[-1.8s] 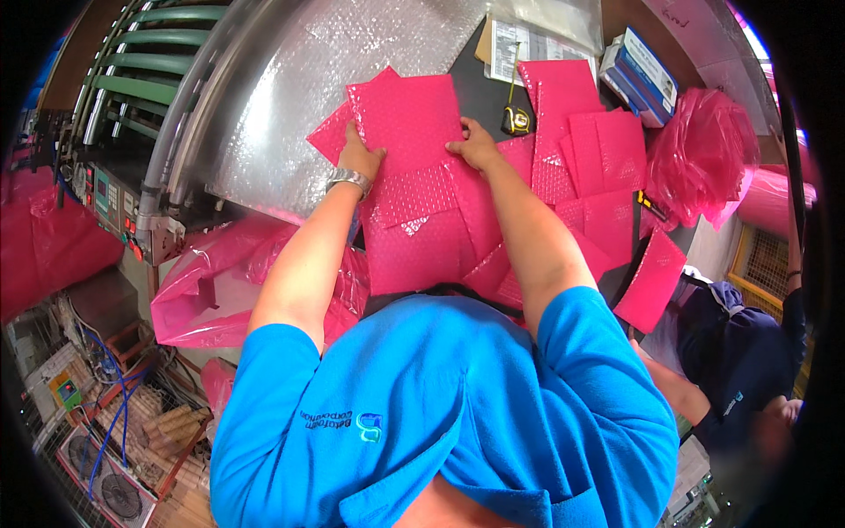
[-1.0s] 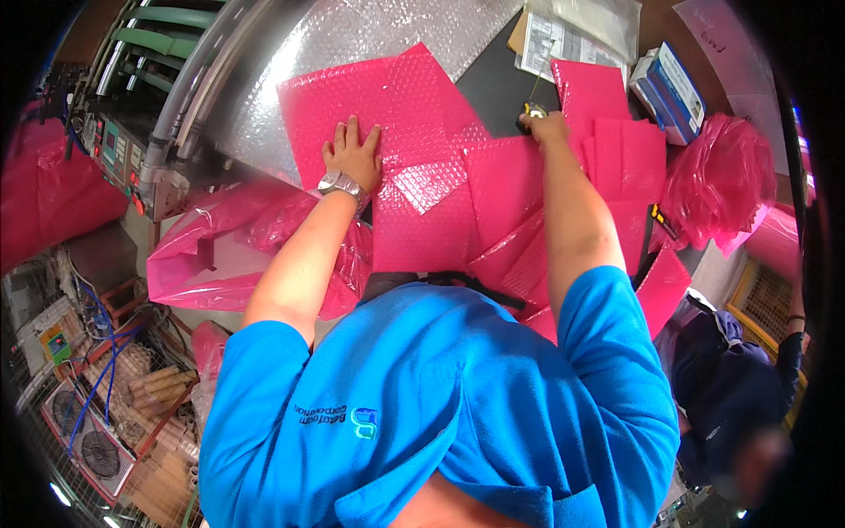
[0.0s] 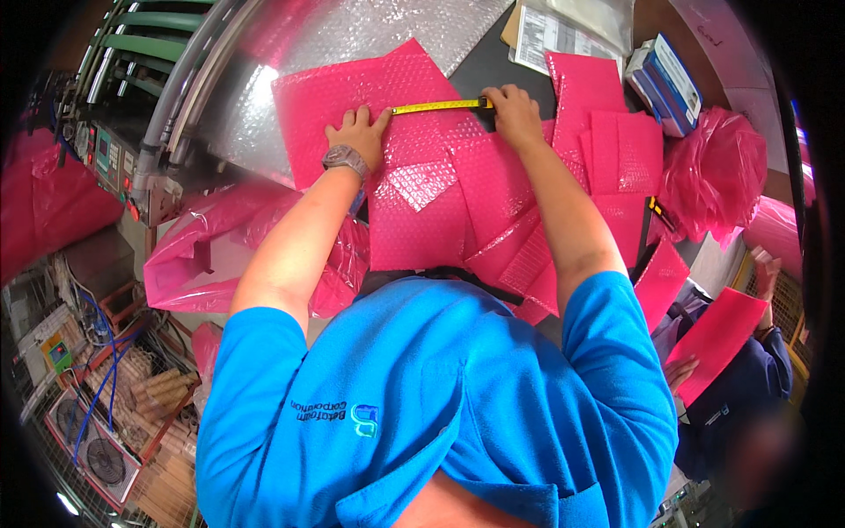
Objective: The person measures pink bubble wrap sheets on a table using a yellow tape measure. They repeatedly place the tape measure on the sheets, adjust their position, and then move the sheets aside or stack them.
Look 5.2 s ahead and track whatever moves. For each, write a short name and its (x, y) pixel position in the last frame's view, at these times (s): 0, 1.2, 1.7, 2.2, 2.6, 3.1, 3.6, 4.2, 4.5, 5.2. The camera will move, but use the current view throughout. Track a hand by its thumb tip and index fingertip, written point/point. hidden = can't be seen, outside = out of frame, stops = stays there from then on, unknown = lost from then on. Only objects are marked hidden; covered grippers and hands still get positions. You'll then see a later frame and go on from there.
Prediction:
yellow and black tape measure: (486, 104) (517, 140) (516, 190) (482, 192) (536, 224) (529, 210) (526, 202) (522, 203) (530, 209) (551, 221)
pink bubble wrap sheet: (275, 29) (444, 63) (421, 44) (401, 131) (415, 134) (427, 148) stops
pink bubble wrap sheet: hidden hidden hidden hidden hidden hidden (378, 60) (378, 60) (436, 78) (444, 122)
left hand: (374, 140)/(386, 108) (391, 73)/(379, 51) (387, 87)/(389, 91) (430, 208)/(428, 203) (414, 178)/(412, 144) (433, 180)/(429, 145) (432, 181)/(440, 151) (432, 180)/(439, 151) (435, 166)/(429, 131) (430, 193)/(432, 206)
right hand: (501, 108)/(486, 95) (524, 144)/(512, 129) (505, 206)/(509, 183) (468, 195)/(470, 186) (533, 235)/(541, 215) (533, 220)/(534, 201) (532, 214)/(530, 195) (529, 213)/(528, 196) (534, 217)/(535, 198) (542, 230)/(550, 210)

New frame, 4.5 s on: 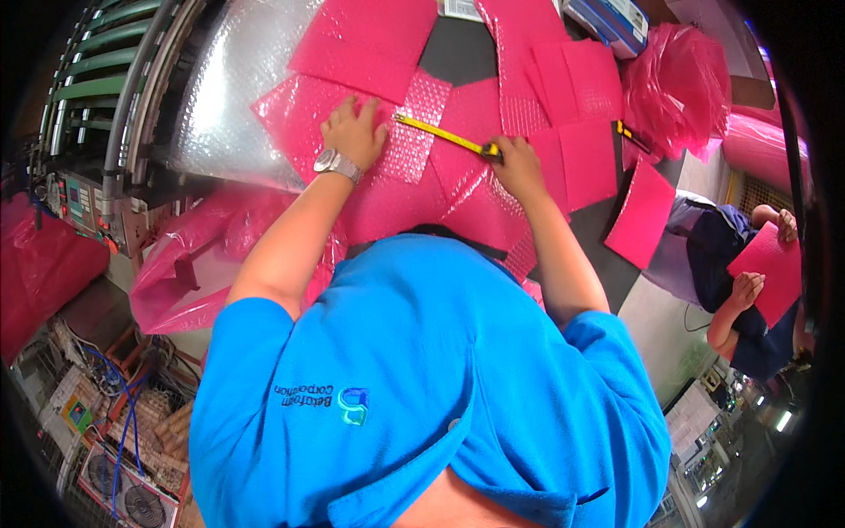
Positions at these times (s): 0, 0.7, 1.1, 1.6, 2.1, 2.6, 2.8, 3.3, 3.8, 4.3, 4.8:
yellow and black tape measure: (491, 152) (517, 161) (523, 161) (523, 147) (521, 143) (521, 142) (533, 151) (526, 163) (514, 170) (515, 177) (511, 177)
pink bubble wrap sheet: (366, 46) (377, 82) (408, 104) (419, 106) (436, 107) stops
pink bubble wrap sheet: hidden hidden hidden hidden (259, 22) (259, 22) (404, 19) (366, 38) (388, 107) (404, 121) (419, 135)
left hand: (385, 130)/(371, 98) (385, 157)/(391, 171) (404, 141)/(408, 112) (416, 137)/(417, 112) (428, 135)/(433, 107) (427, 134)/(431, 105) (408, 94)/(415, 65) (377, 94)/(377, 91) (389, 149)/(387, 125) (410, 161)/(414, 128) (409, 164)/(421, 137)
right hand: (497, 159)/(494, 140) (510, 172)/(515, 151) (525, 170)/(525, 150) (529, 153)/(525, 137) (528, 148)/(523, 134) (525, 147)/(523, 133) (531, 158)/(534, 139) (523, 175)/(528, 152) (516, 181)/(515, 158) (520, 187)/(516, 167) (518, 185)/(514, 169)

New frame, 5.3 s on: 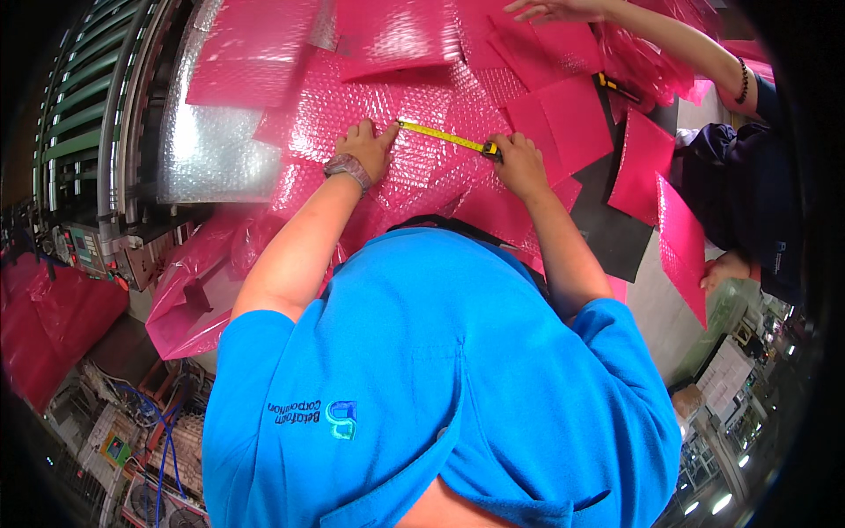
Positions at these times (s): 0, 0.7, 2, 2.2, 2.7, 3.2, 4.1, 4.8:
yellow and black tape measure: (491, 150) (513, 147) (510, 140) (509, 141) (509, 145) (452, 66) (446, 31) (446, 31)
pink bubble wrap sheet: (396, 33) (384, 34) (393, 117) (387, 122) (387, 122) (387, 122) hidden hidden
bunch of pink bubble wrap sheets: hidden hidden hidden hidden hidden (358, 124) (382, 129) (413, 124)
left hand: (387, 155)/(395, 126) (361, 99)/(360, 72) (403, 137)/(412, 108) (403, 138)/(413, 109) (404, 138)/(410, 110) (399, 166)/(405, 142) (354, 122)/(320, 112) (368, 137)/(325, 111)
right hand: (501, 157)/(494, 142) (515, 160)/(514, 136) (517, 148)/(510, 131) (518, 149)/(510, 132) (515, 152)/(510, 133) (448, 68)/(459, 52) (396, 101)/(418, 62) (470, 130)/(461, 112)

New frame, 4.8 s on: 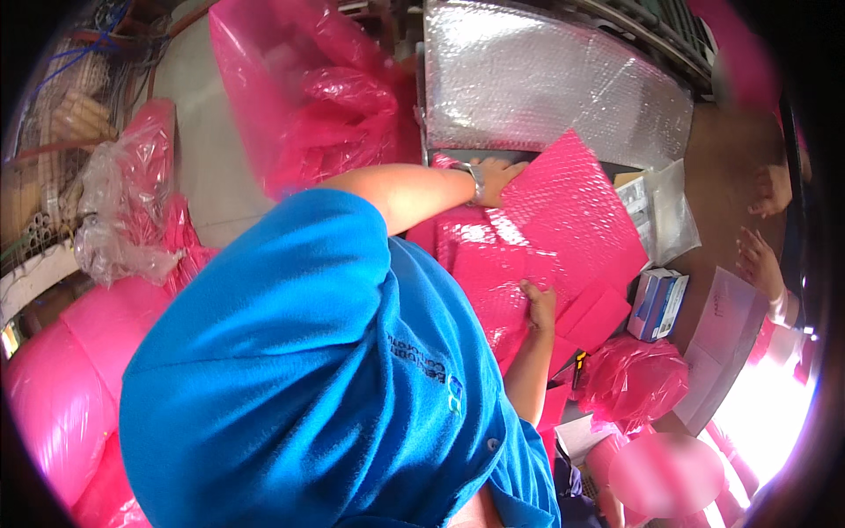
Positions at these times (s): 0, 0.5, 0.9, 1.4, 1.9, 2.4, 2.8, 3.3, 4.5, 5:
large translucent pink plastic bag: (317, 99) (316, 103) (320, 100) (318, 123) (253, 202) (284, 149) (262, 157) (339, 131) (287, 131) (301, 131)
bunch of pink bubble wrap sheets: (541, 244) (572, 244) (599, 310) (610, 307) (276, 163) (320, 175) (307, 165) (315, 169) stops
pink bubble wrap sheet: hidden hidden hidden hidden hidden hidden hidden hidden (501, 359) (473, 363)
left hand: (512, 205)/(527, 164) (284, 110)/(283, 128) (280, 99)/(284, 120) (281, 141)/(293, 151) (241, 229)/(247, 220) (250, 268)/(240, 243) (140, 266)/(160, 233) (215, 230)/(217, 241) (210, 243)/(211, 251) (223, 208)/(225, 226)
right hand: (524, 281)/(532, 268) (574, 294)/(583, 287) (616, 335)/(619, 334) (624, 367)/(636, 362) (349, 102)/(362, 95) (328, 169)/(340, 160) (346, 154)/(368, 147) (490, 256)/(507, 254) (392, 222)/(404, 190) (482, 336)/(518, 332)

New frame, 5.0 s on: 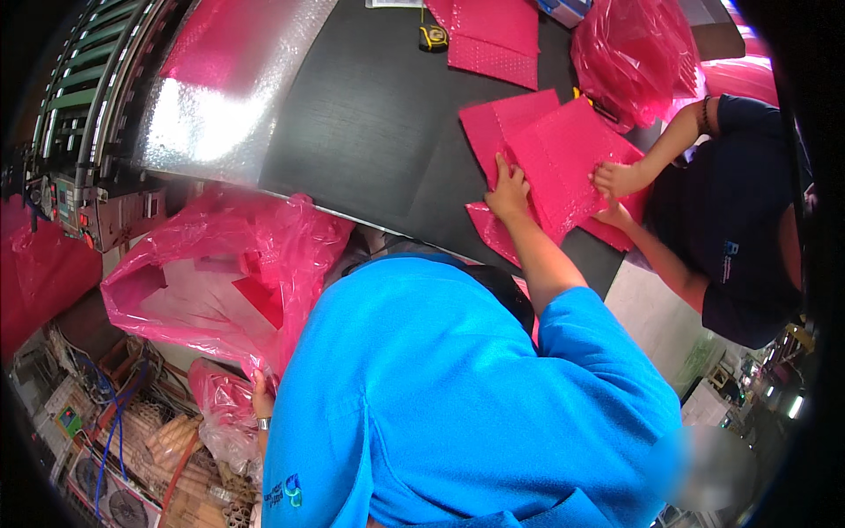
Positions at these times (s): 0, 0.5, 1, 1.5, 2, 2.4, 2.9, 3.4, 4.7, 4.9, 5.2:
yellow and black tape measure: (433, 38) (433, 38) (433, 38) (433, 38) (433, 38) (432, 36) (442, 134) (480, 166) (385, 146) (381, 160) (394, 170)
large translucent pink plastic bag: (224, 284) (227, 313) (224, 292) (222, 294) (219, 304) (219, 291) (192, 264) stops
pink bubble wrap sheet: (499, 227) (171, 156) hidden hidden hidden hidden hidden hidden hidden hidden hidden
pink bubble wrap sheet: (491, 37) (491, 37) (491, 37) (499, 52) (217, 265) hidden hidden hidden hidden hidden hidden
pink bubble wrap sheet: (218, 37) (218, 37) (218, 37) (218, 37) (218, 37) (218, 37) (218, 37) (343, 83) hidden hidden hidden
small stack of pink bubble wrap sheets: hidden hidden hidden hidden hidden hidden hidden hidden (360, 96) (356, 105) (303, 144)
left hand: (256, 371)/(273, 375) (262, 406)/(276, 389) (261, 408)/(271, 394) (241, 399)/(258, 384) (256, 407)/(264, 393) (241, 394)/(217, 391) (225, 120)/(213, 93) (340, 113)/(331, 94) (342, 96)/(304, 89) (339, 121)/(326, 113) (293, 198)/(289, 196)
right hand: (486, 196)/(503, 155) (239, 238)/(202, 212) (379, 78)/(399, 43) (478, 87)/(491, 66) (271, 280)/(246, 270) (413, 27)/(449, 12) (425, 128)/(446, 112) (468, 164)/(480, 145) (374, 150)/(378, 130) (371, 165)/(369, 143) (384, 175)/(378, 156)

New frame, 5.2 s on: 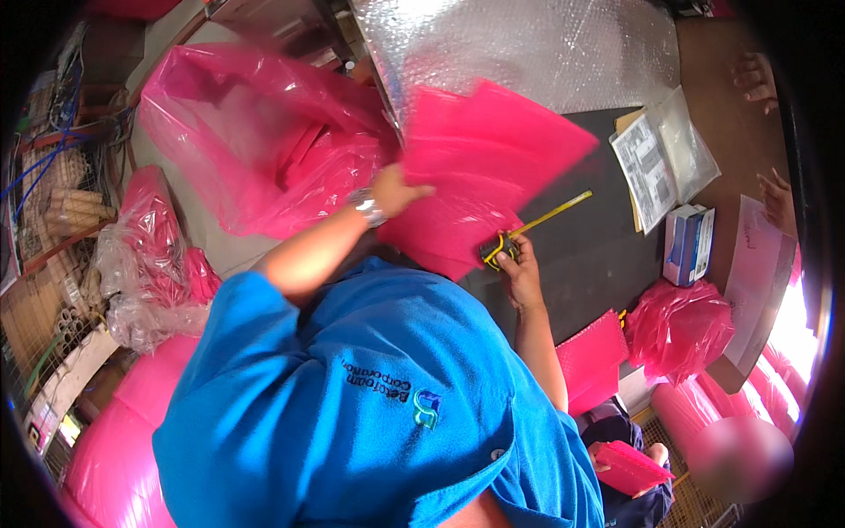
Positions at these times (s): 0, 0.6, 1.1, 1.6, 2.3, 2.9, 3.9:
yellow and black tape measure: (500, 252) (488, 257) (519, 232) (525, 292) (547, 287) stops
small stack of pink bubble wrap sheets: (475, 165) (258, 147) (312, 137) hidden hidden hidden hidden
pink bubble wrap sheet: hidden (544, 14) (544, 14) (560, 148) (512, 198) (507, 194) (507, 194)
left hand: (423, 190)/(417, 179) (250, 154)/(240, 161) (351, 144)/(341, 137) (492, 178)/(506, 160) (498, 205)/(518, 202) (504, 210)/(525, 210) (495, 208)/(523, 209)
right hand: (497, 254)/(505, 234) (483, 257)/(490, 238) (512, 227)/(524, 215) (515, 294)/(529, 287) (544, 297)/(555, 285) stops

